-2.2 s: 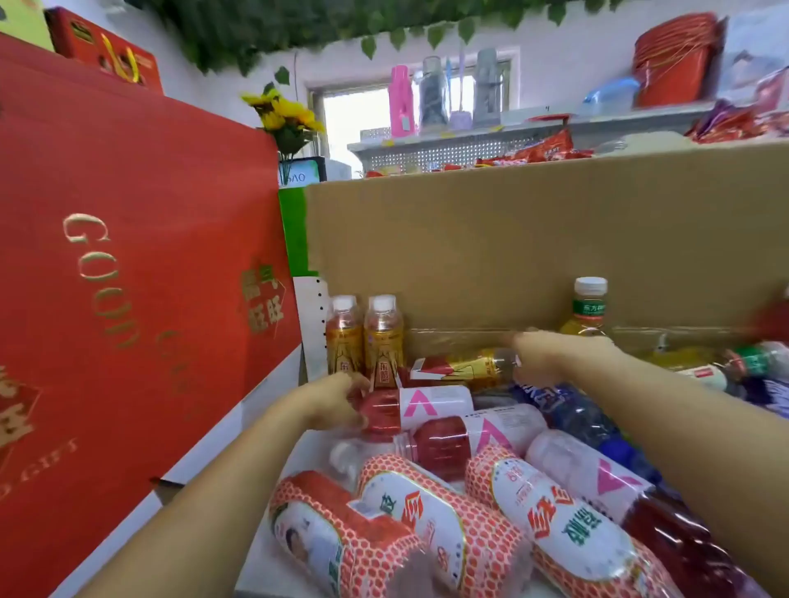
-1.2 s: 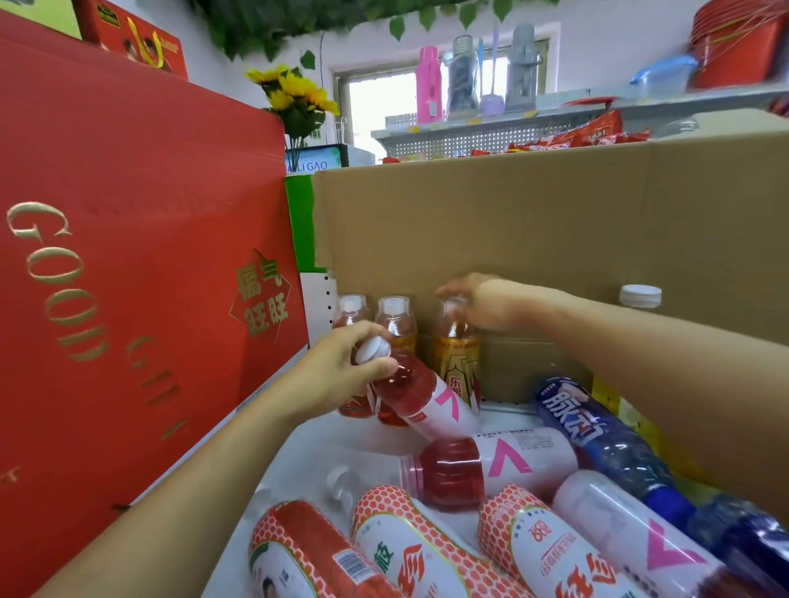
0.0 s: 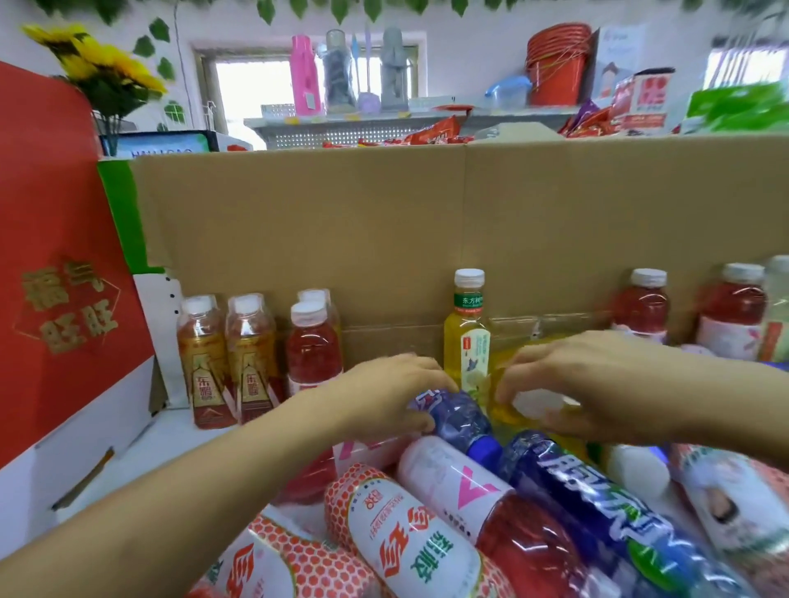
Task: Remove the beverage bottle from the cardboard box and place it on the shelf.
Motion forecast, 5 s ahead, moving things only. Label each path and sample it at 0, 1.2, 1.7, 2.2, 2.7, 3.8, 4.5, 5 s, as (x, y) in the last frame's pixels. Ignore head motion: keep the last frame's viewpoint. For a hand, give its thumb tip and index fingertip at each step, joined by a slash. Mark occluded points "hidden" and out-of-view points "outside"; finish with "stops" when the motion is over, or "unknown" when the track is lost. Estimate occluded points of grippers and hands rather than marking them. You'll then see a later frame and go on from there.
blue Mizone bottle: (456, 422) (407, 346) (425, 328) stops
yellow tea bottle with green neck label: (536, 401) (503, 363) (504, 349) stops
red drink bottle with pink label: (339, 462) (339, 462) (339, 462) (346, 424) (397, 373) stops
pink-patterned lychee soda bottle: outside outside outside outside outside (122, 422) (153, 401) (143, 397)
pink-patterned lychee soda bottle: (277, 565) (277, 565) (277, 565) (277, 565) (277, 565) (291, 567) (227, 384) (217, 358)
left hand: (434, 414)/(463, 382) (423, 318)/(407, 311) (304, 429)/(297, 397) (287, 424)/(279, 432) (309, 377)/(304, 355) (165, 374)/(122, 328) (159, 374)/(130, 325) (267, 481)/(241, 378)
right hand: (523, 424)/(487, 402) (490, 306)/(483, 269) (441, 392)/(413, 379) (374, 444)/(360, 393) (375, 375)/(390, 340) (205, 591)/(249, 523) (199, 415)/(244, 349) (357, 418)/(350, 374)

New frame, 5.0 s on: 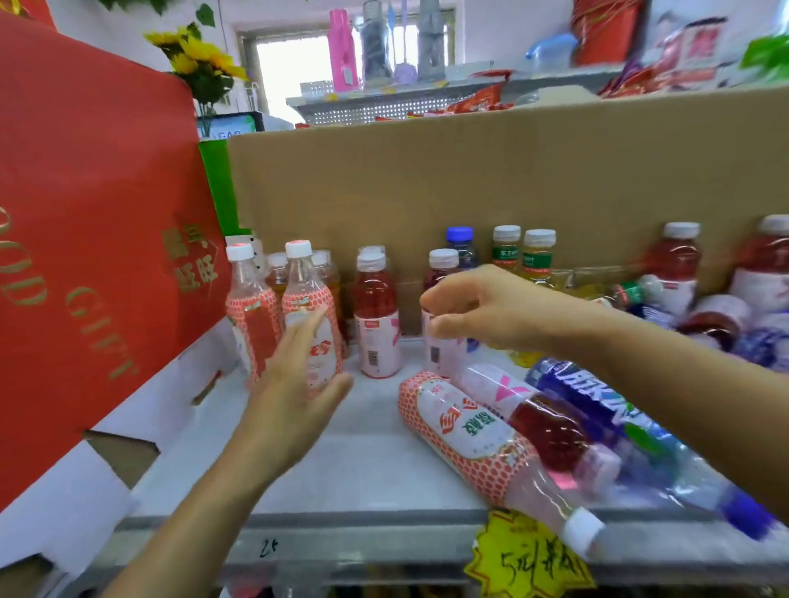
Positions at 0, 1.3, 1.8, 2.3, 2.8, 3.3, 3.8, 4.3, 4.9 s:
pink-patterned lychee soda bottle: (483, 446) (337, 357) (325, 354) (335, 349) stops
red drink bottle with pink label: (533, 419) (481, 361) (409, 353) (417, 347) stops
blue Mizone bottle with lime label: (635, 434) (635, 434) (635, 434) (635, 434) (625, 439) (505, 332) (525, 318) (542, 317) (542, 317)
yellow tea bottle with green neck label: (612, 357) (612, 357) (612, 357) (612, 357) (612, 357) (607, 372) (594, 320) (584, 323) (584, 323)
yellow tea bottle with green neck label: (610, 297) (610, 297) (610, 297) (610, 297) (610, 297) (610, 297) (597, 303) (585, 309) (594, 290)
left hand: (354, 374)/(334, 298) (368, 356)/(331, 328) (352, 353)/(298, 317) (480, 407)/(470, 326) (602, 466)/(641, 391) (533, 325)/(486, 299) (536, 316)/(491, 259) (604, 316)/(577, 235) (596, 308)/(568, 231)
right hand: (421, 325)/(412, 298) (484, 337)/(504, 319) (381, 289)/(394, 294) (619, 316)/(586, 292) (703, 397)/(658, 376) (637, 416)/(585, 388) (594, 276)/(590, 272) (639, 306)/(612, 291) (591, 241)/(572, 226)

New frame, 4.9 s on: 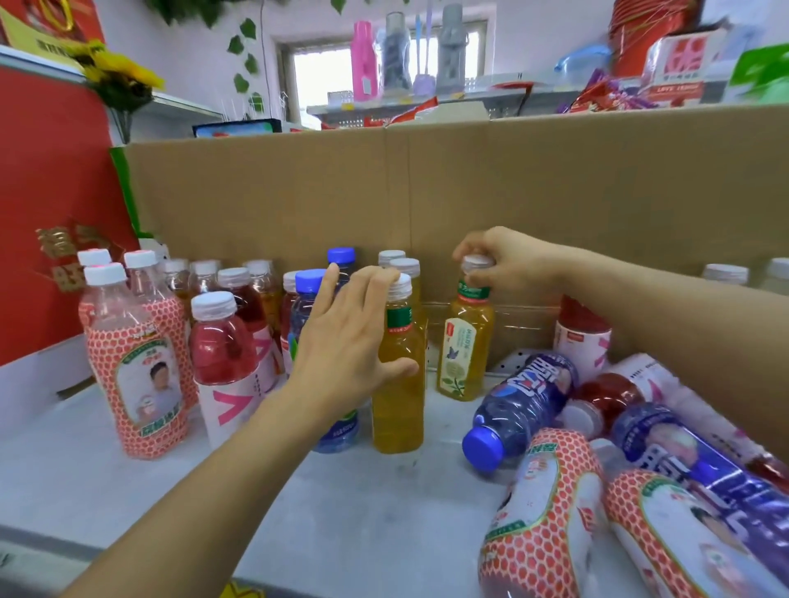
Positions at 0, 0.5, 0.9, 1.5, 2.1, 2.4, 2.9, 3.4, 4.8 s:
yellow tea bottle with green neck label: (466, 333) (452, 315) stops
blue Mizone bottle: (520, 407) (520, 407) (503, 370) (499, 334) (514, 324) stops
pink-patterned lychee soda bottle: (542, 518) (542, 518) (542, 518) (542, 518) (536, 528) (518, 511) (413, 389) (410, 397) (406, 391)
pink-patterned lychee soda bottle: (684, 536) (684, 536) (684, 536) (684, 536) (684, 536) (695, 579) (681, 550) (484, 373) (469, 365)
red drink bottle with pink label: (610, 395) (610, 395) (610, 395) (610, 395) (610, 395) (610, 395) (610, 395) (610, 395) (648, 344)
red drink bottle with pink label: (727, 438) (727, 438) (727, 438) (727, 438) (727, 438) (727, 438) (727, 438) (727, 438) (788, 485)
left hand: (424, 357)/(397, 266) (423, 356)/(394, 262) (427, 359)/(393, 261) (441, 361)/(398, 263) outside/(522, 485) (499, 582)/(480, 510) (432, 292)/(437, 269) (423, 291)/(431, 258) (658, 286)/(641, 276)
right hand: (466, 277)/(453, 259) (466, 354)/(432, 311) (481, 399)/(465, 370) (497, 296)/(498, 278) (627, 514)/(603, 464) (621, 591)/(644, 487) (636, 522)/(643, 516) (463, 411)/(492, 356) (764, 458)/(709, 418)

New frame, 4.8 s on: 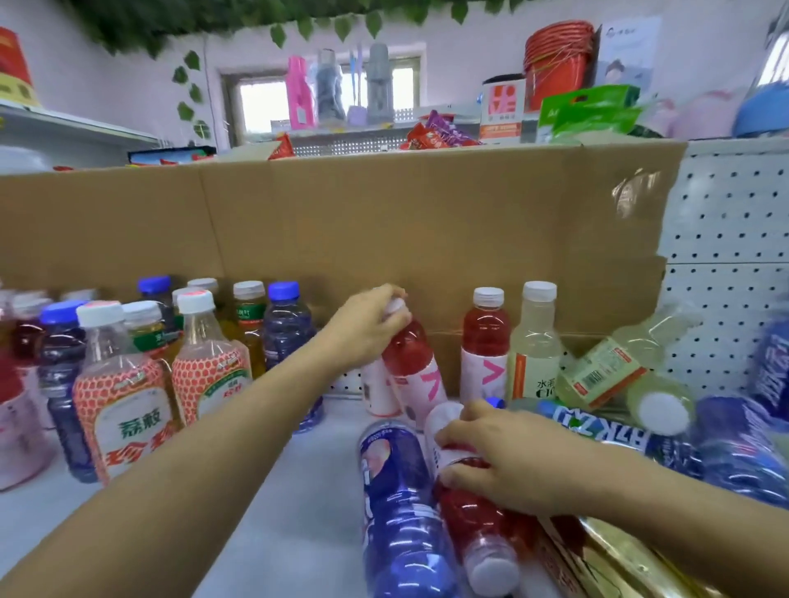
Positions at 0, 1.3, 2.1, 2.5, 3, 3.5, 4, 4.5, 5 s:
red drink bottle with pink label: (413, 364) (427, 350) stops
blue Mizone bottle: (404, 512) (336, 387) (334, 342) stops
red drink bottle with pink label: (471, 493) (430, 494) (419, 356) stops
gold-label energy drink bottle: (604, 557) (604, 557) (604, 557) (604, 557) (625, 546) (363, 431) (312, 420) stops
gold-label energy drink bottle: (663, 501) (663, 501) (663, 501) (663, 501) (674, 527) (686, 556) (481, 476) (427, 446) (404, 434)
blue Mizone bottle with lime label: (592, 432) (592, 432) (592, 432) (592, 432) (592, 432) (592, 432) (592, 432) (563, 438) (511, 410)
left hand: (406, 310)/(405, 300) (364, 423)/(343, 376) (340, 453)/(319, 386) outside/(579, 501) (602, 591)/(623, 473) (404, 439)/(360, 388) (465, 522)/(407, 383) (466, 467)/(411, 408) (440, 452)/(386, 391)
right hand: (434, 469)/(429, 433) (471, 515)/(397, 471) (394, 400)/(403, 368) outside/(706, 576) outside/(672, 544) outside/(724, 525) (475, 474)/(489, 405) (571, 466)/(568, 401) (474, 428)/(493, 372)

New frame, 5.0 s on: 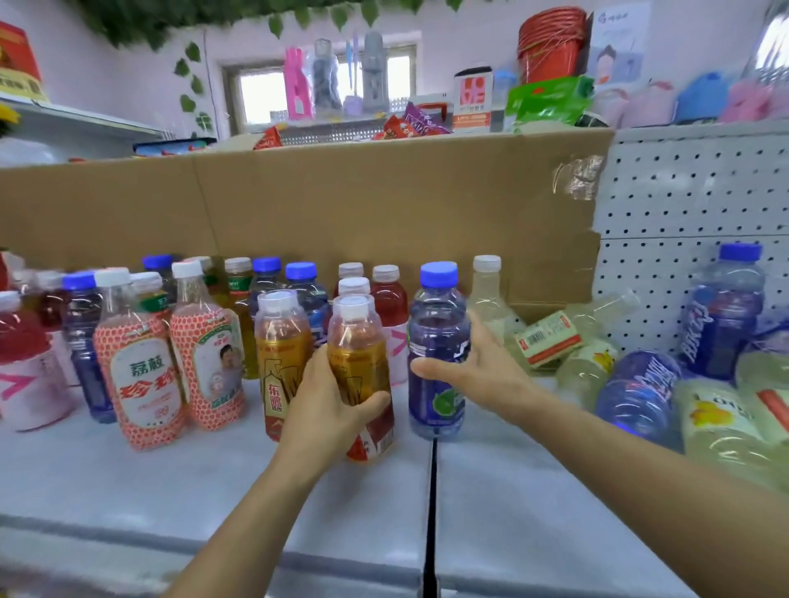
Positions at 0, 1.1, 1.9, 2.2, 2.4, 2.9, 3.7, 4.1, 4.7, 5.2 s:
gold-label energy drink bottle: (360, 377) (341, 378) (341, 378) (341, 378) (341, 378) (341, 378) (341, 378) (341, 378) (341, 378) hidden
pale yellow C100 bottle: (563, 332) (541, 323) (557, 313) stops
pale yellow C100 bottle: (586, 370) (586, 370) (593, 349) (589, 328) (590, 329) (606, 298) stops
blue Mizone bottle: (639, 395) (639, 395) (642, 406) (658, 391) (668, 344) (600, 355) (519, 346) stops
pale yellow C100 bottle: (727, 432) (727, 432) (727, 432) (727, 432) (727, 432) (727, 432) (618, 353) (599, 343) stops
pale yellow C100 bottle: (769, 401) (769, 401) (769, 401) (769, 401) (769, 401) (769, 401) (769, 401) (769, 401) (733, 449) (683, 338)
left hand: (387, 389)/(346, 343) (471, 311)/(457, 269) (591, 351)/(577, 326) (598, 262)/(587, 262) (598, 260)/(587, 263) (630, 384)/(593, 319) (543, 364)/(508, 321) (535, 378)/(502, 316) (719, 470)/(782, 437) (710, 319)/(679, 317)
right hand: (412, 367)/(433, 326) (522, 267)/(526, 250) (623, 445)/(593, 416) (657, 419)/(617, 382) (665, 349)/(660, 311) (618, 300)/(597, 286) (604, 326)/(602, 309) (617, 336)/(612, 309) outside outside

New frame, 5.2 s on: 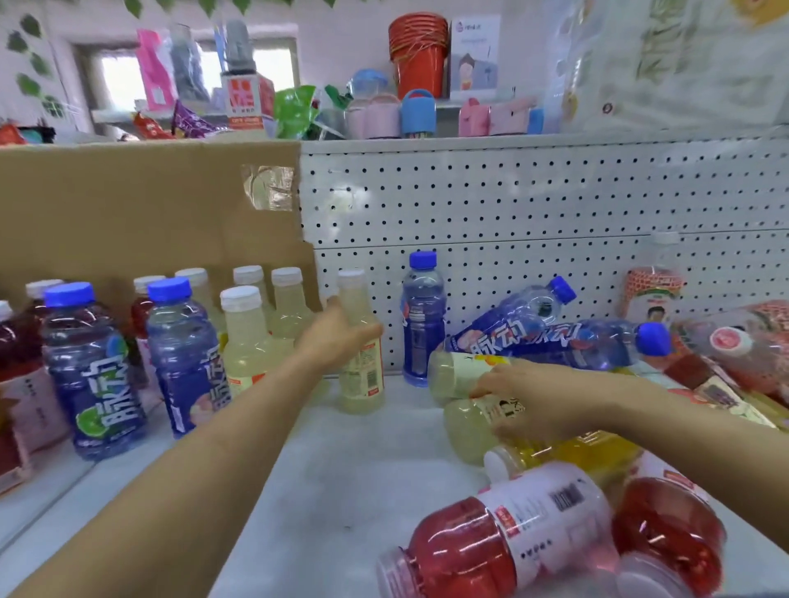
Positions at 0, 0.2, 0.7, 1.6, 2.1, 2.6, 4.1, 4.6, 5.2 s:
pale yellow C100 bottle: (359, 345) (362, 343) (361, 336) (367, 316) stops
blue Mizone bottle: (509, 321) (509, 321) (501, 315) (469, 312) stops
blue Mizone bottle: (586, 344) (586, 344) (586, 344) (570, 346) (537, 317) (519, 314) stops
pale yellow C100 bottle: (475, 374) (475, 374) (475, 374) (487, 376) (438, 395) (389, 382) (308, 384) stops
red drink bottle with pink label: (499, 536) (499, 536) (499, 536) (499, 536) (499, 536) (499, 536) (458, 497) (354, 405) (367, 395)
yellow tea bottle with green neck label: (567, 454) (567, 454) (567, 454) (567, 454) (567, 454) (567, 454) hidden (552, 444) (501, 348)
left hand: (382, 326)/(367, 324) (383, 325)/(366, 315) (383, 320)/(367, 311) (461, 390)/(478, 352) (428, 422)/(429, 383) (389, 432)/(386, 373) (408, 495)/(384, 472) (368, 321)/(369, 311) (405, 374)/(365, 300)
right hand: (487, 422)/(463, 393) (493, 343)/(481, 323) (507, 270)/(520, 262) (614, 378)/(599, 321) (539, 272)/(541, 253) (547, 321)/(529, 309) (460, 455)/(475, 471) (522, 464)/(495, 401) (480, 311)/(486, 315)

